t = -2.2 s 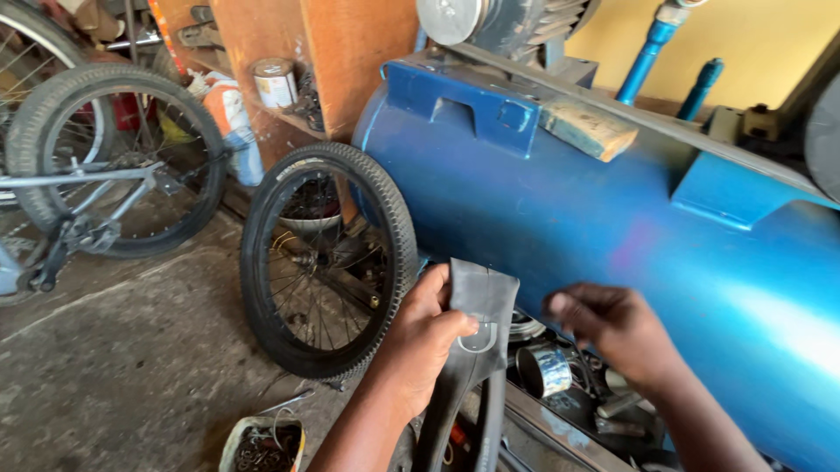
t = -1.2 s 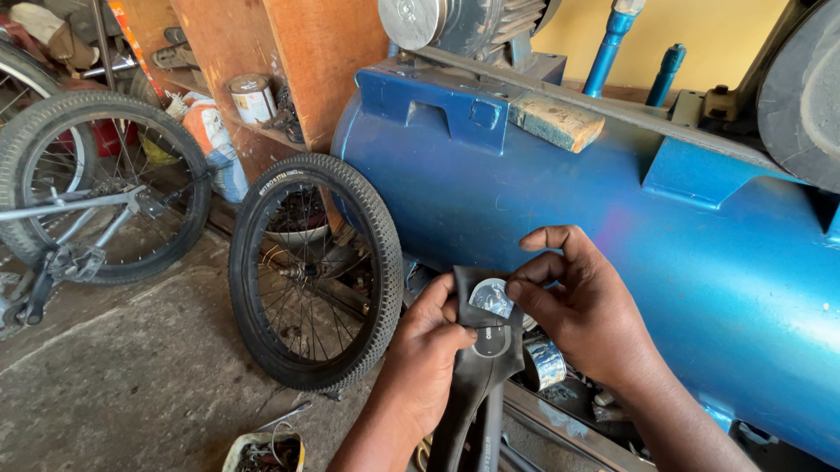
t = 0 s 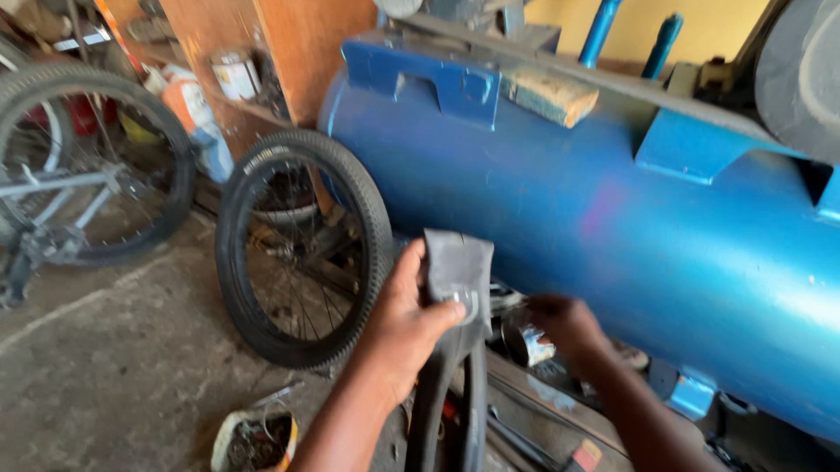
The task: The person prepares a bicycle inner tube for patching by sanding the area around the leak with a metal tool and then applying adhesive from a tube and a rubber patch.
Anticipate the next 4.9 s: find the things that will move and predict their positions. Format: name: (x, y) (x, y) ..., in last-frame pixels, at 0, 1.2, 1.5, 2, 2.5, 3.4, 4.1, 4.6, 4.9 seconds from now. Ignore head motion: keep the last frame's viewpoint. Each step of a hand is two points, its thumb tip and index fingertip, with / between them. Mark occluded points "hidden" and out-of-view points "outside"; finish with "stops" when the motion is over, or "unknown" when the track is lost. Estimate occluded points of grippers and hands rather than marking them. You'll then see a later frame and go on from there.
black rubber inner tube: (458, 304) (462, 290) (467, 296) (473, 337) (477, 365) (493, 372) (492, 300) (477, 298) (462, 286)
flat metal file with red and wood handle: (541, 433) (623, 399) hidden hidden hidden (539, 314) (566, 338) (558, 328) (495, 345)
left hand: (462, 309)/(450, 243) (450, 283)/(471, 235) (451, 287)/(476, 238) (473, 303)/(510, 268) (477, 310)/(505, 268) (471, 281)/(508, 277) (474, 305)/(483, 233) (466, 303)/(477, 238) (477, 301)/(490, 248)
right hand: (531, 316)/(524, 301) (591, 336)/(587, 315) (548, 324)/(577, 235) (492, 323)/(519, 240) (494, 327)/(518, 250) (517, 323)/(540, 246) (539, 368)/(578, 284) (554, 361)/(583, 276) (502, 375)/(527, 287)

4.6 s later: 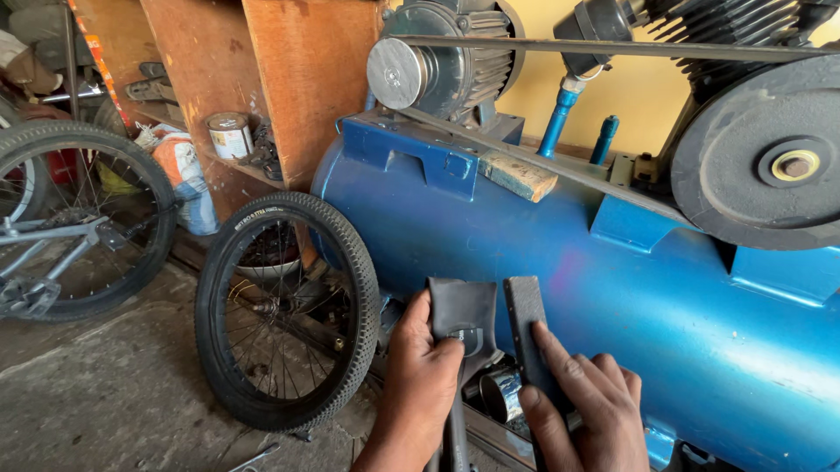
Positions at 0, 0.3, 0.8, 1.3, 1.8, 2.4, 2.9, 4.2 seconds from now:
black rubber inner tube: (467, 341) (455, 331) (469, 336) (478, 338) (492, 342) (515, 370) (493, 360) (409, 348)
flat metal file with red and wood handle: (532, 347) (495, 358) (510, 361) (517, 345) (536, 309) (563, 303) (553, 315) (483, 461)
left hand: (459, 345)/(466, 293) (467, 343)/(476, 301) (486, 342)/(487, 305) (490, 351)/(487, 304) (501, 361)/(512, 329) (514, 378)/(510, 315) (485, 360)/(485, 312) (399, 352)/(403, 305)
right hand: (527, 392)/(547, 323) (488, 402)/(506, 331) (499, 397)/(520, 332) (509, 381)/(532, 316) (526, 306)/(549, 256) (549, 277)/(568, 232) (546, 298)/(564, 263) (394, 461)/(400, 441)

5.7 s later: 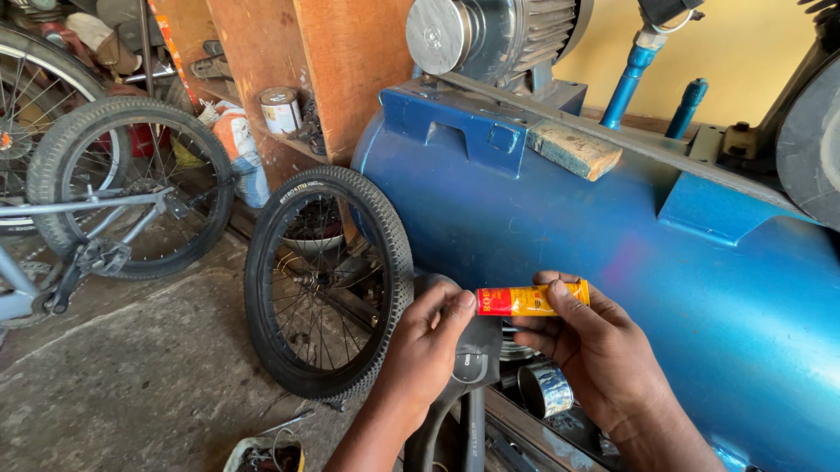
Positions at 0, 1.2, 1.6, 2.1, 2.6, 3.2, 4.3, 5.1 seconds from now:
yellow and red glue tube: (532, 300) (530, 297) (532, 297) (534, 297) (541, 302) (536, 305) (538, 294) (564, 287)
small pink glue cap: (470, 302) (478, 303) (478, 299) (471, 303) (460, 294) (464, 295) (474, 302) (494, 291)
left hand: (467, 294)/(472, 321) (471, 294)/(472, 317) (471, 291)/(473, 311) (461, 285)/(472, 312) (443, 282)/(464, 301) (446, 282)/(469, 303) (461, 286)/(476, 306) (473, 296)/(457, 273)
right hand: (562, 284)/(538, 283) (566, 281)/(549, 276) (572, 277)/(552, 275) (573, 278)/(552, 276) (579, 271)/(558, 277) (568, 275)/(551, 281) (582, 272)/(560, 269) (607, 267)/(584, 265)

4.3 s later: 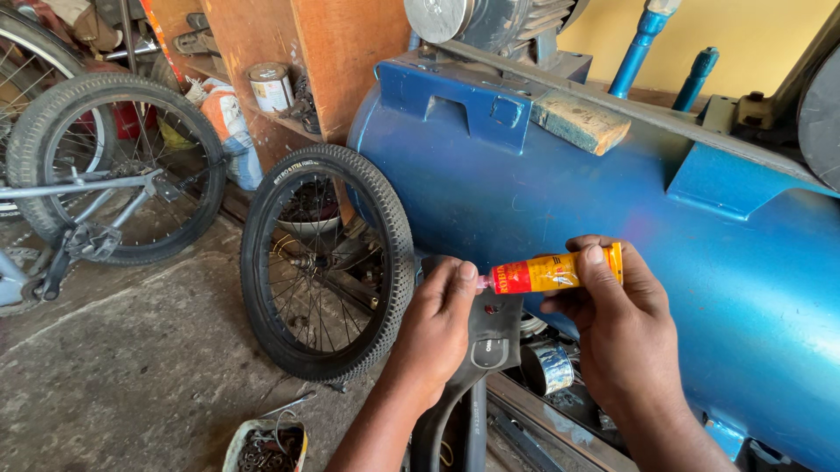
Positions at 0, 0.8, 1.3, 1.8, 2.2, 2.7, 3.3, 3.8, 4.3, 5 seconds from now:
black rubber inner tube: (488, 349) (486, 336) (481, 315) (487, 323) (486, 324) (493, 329) (499, 333) (492, 333) (488, 333) (479, 333)
yellow and red glue tube: (555, 271) (580, 264) (531, 419) (508, 447) stops
small pink glue cap: (482, 282) (503, 271) hidden hidden hidden hidden hidden hidden hidden outside
left hand: (468, 266)/(483, 286) (481, 276)/(463, 252) (462, 313)/(444, 237) (470, 321)/(450, 233) (479, 323)/(460, 236) (438, 256)/(460, 230) (426, 251)/(462, 224) (417, 249)/(454, 222) (416, 248)/(450, 221) (428, 256)/(453, 242)
right hand: (596, 250)/(572, 247) (622, 245)/(597, 243) (540, 310)/(546, 298) (498, 350)/(489, 287) (490, 341)/(489, 282) (517, 317)/(506, 268) (547, 305)/(508, 266) (516, 346)/(483, 311) (563, 338)/(522, 323) outside

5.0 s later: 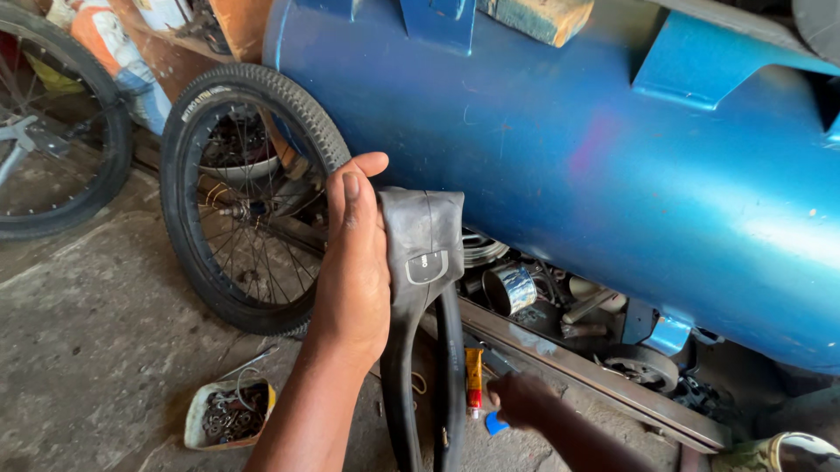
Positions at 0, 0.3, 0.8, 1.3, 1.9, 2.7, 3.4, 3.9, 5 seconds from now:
black rubber inner tube: (425, 267) (440, 265) (448, 270) (451, 273) (429, 261) (455, 280) (450, 288) (456, 276) (455, 280)
blue and silver rubber patch: (496, 423) (496, 423) (496, 423) (486, 433) (521, 162) (488, 216) (469, 217) (482, 205) (484, 200)
left hand: (347, 179)/(384, 160) (363, 175)/(405, 160) (387, 179)/(424, 172) (388, 180)/(429, 173) (414, 177)/(425, 198) (472, 219)/(477, 226) (480, 224)/(480, 217) (466, 209)/(475, 225) (473, 203)/(471, 245)
right hand: (498, 422)/(495, 402) (486, 423)/(487, 397) (504, 409)/(491, 400) (491, 441)/(475, 417) (537, 174)/(526, 181) (518, 213)/(511, 186) (504, 227)/(496, 218) (512, 224)/(513, 168) (500, 233)/(533, 175)

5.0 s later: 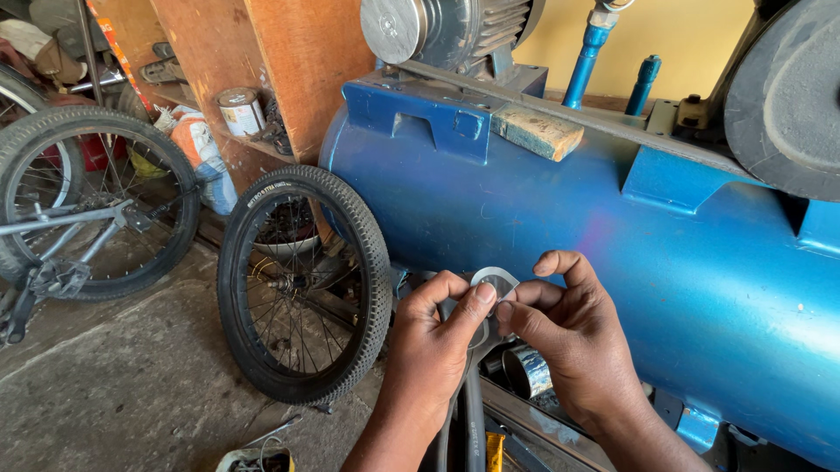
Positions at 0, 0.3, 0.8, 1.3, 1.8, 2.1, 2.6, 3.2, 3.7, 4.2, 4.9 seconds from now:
black rubber inner tube: (476, 344) (479, 346) (478, 343) (484, 343) (487, 351) (490, 352) (486, 349) (476, 358) (478, 361) (477, 361) (466, 315)
blue and silver rubber patch: (495, 286) (497, 288) (501, 306) (499, 288) (502, 296) (503, 298) (503, 304) (501, 319) (503, 323) (501, 326) (510, 294)
left hand: (490, 287)/(488, 318) (492, 289)/(494, 315) (488, 284)/(491, 316) (493, 289)/(497, 291) (497, 292)/(495, 288) (503, 290)/(503, 283) (503, 296)/(500, 301) (503, 306)/(497, 309) (506, 314)/(500, 315) (504, 315)/(502, 316) (503, 304)/(502, 289)
right hand: (510, 310)/(533, 269) (512, 311)/(542, 278) (515, 311)/(512, 294) (513, 304)/(504, 295) (520, 302)/(506, 292) (522, 300)/(513, 287) (531, 298)/(535, 262) (533, 299)/(533, 262) (538, 303)/(547, 263) (530, 312)/(545, 267) (525, 302)/(571, 284)

